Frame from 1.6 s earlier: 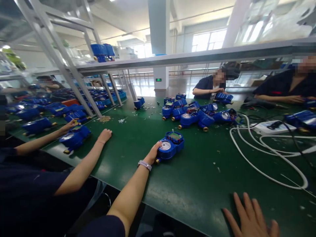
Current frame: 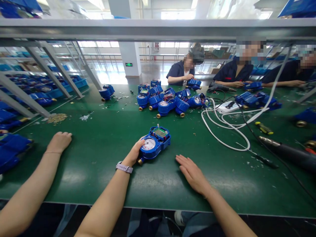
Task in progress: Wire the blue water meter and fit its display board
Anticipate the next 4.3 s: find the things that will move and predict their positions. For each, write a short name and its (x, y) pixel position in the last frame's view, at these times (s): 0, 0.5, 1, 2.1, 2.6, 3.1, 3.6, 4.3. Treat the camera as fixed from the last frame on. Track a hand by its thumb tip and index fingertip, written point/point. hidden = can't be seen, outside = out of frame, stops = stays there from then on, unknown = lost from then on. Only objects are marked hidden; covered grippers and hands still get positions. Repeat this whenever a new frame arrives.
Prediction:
blue water meter with exposed display board: (155, 143) (161, 145) (164, 147) (158, 145) (158, 146) (159, 146) (158, 145) (161, 146)
left hand: (145, 139)/(150, 136) (154, 145)/(155, 136) (158, 149)/(157, 138) (149, 142)/(154, 136) (149, 140)/(154, 138) (149, 140)/(154, 138) (149, 140)/(153, 138) (150, 142)/(156, 138)
right hand: (181, 166)/(177, 157) (168, 146)/(174, 132) (172, 149)/(178, 138) (168, 145)/(173, 135) (174, 150)/(176, 142) (174, 151)/(173, 144) (174, 150)/(173, 144) (175, 150)/(176, 143)

